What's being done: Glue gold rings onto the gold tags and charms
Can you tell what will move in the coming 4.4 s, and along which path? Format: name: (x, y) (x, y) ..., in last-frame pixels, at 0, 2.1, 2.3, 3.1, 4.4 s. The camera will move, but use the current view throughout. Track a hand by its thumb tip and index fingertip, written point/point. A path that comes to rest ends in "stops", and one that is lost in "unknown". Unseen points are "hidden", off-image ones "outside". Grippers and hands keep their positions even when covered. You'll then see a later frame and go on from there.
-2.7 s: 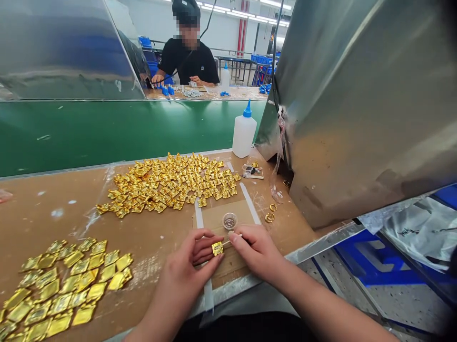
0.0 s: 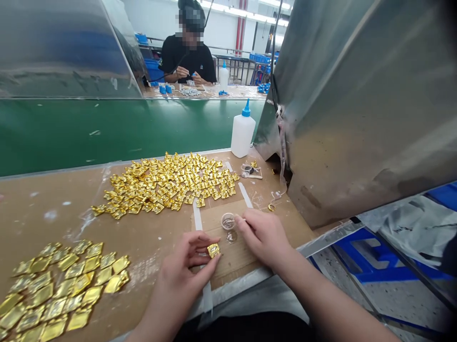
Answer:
square gold tag: (214, 250) hidden (246, 281) hidden (240, 281)
gold ring: (271, 207) (266, 296) (263, 290) hidden hidden
right hand: (235, 220)/(248, 236) (271, 311)/(277, 290) (271, 300)/(273, 314) (248, 285)/(264, 294) (246, 290)/(251, 291)

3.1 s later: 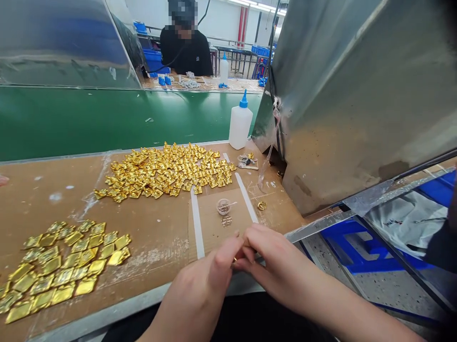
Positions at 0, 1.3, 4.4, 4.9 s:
square gold tag: hidden (232, 255) (221, 266) (172, 207)
right hand: (240, 259)/(253, 265) (237, 263)/(241, 262) (235, 268)/(210, 260) (246, 208)/(245, 211)

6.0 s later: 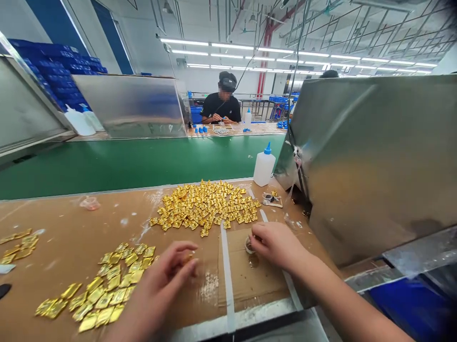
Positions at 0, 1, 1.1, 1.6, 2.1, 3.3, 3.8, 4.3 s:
thin glue applicator stick: hidden (253, 267) (253, 267) (255, 269) (261, 248) (258, 246) stops
square gold tag: (191, 254) (242, 278) (241, 279) (241, 277) (241, 274) (239, 275) (253, 288) (248, 290)
gold ring: (289, 248) (289, 248) (289, 248) (289, 248) hidden (300, 247) (279, 286) (264, 288)
left hand: (196, 259)/(198, 255) (249, 287)/(247, 274) (250, 287)/(247, 274) (249, 283)/(247, 272) (248, 280)/(246, 264) (248, 280)/(244, 262) (260, 299)/(259, 269) (255, 300)/(255, 284)
right hand: (253, 236)/(261, 247) (254, 259)/(263, 276) (253, 260)/(264, 277) (256, 262)/(270, 278) (262, 246)/(268, 263) (303, 240)/(303, 242) (279, 282)/(273, 279) (264, 292)/(261, 285)

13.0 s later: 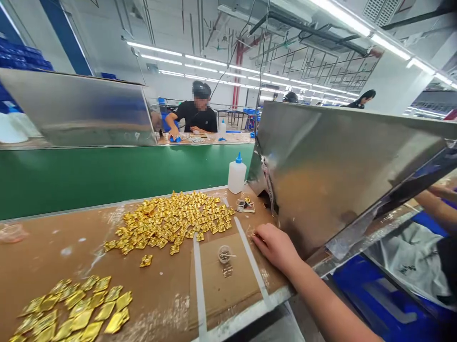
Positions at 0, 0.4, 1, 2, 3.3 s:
thin glue applicator stick: (230, 256) (230, 256) (230, 247) (225, 273) (225, 273)
right hand: (255, 236)/(257, 240) (234, 261)/(245, 263) (232, 244)/(244, 253) (229, 268)/(242, 283) (230, 266)/(246, 276)

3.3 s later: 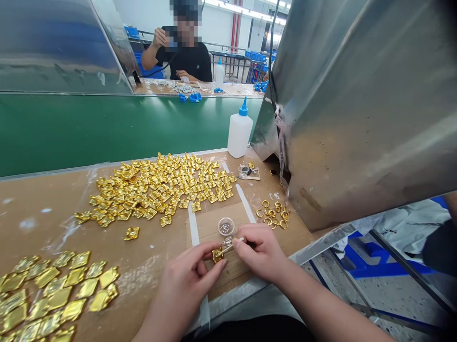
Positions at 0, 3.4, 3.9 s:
thin glue applicator stick: (228, 248) (231, 230) (231, 230)
square gold tag: (217, 255) hidden (194, 275)
right hand: (234, 241)/(253, 253) (221, 311)/(231, 281) unknown

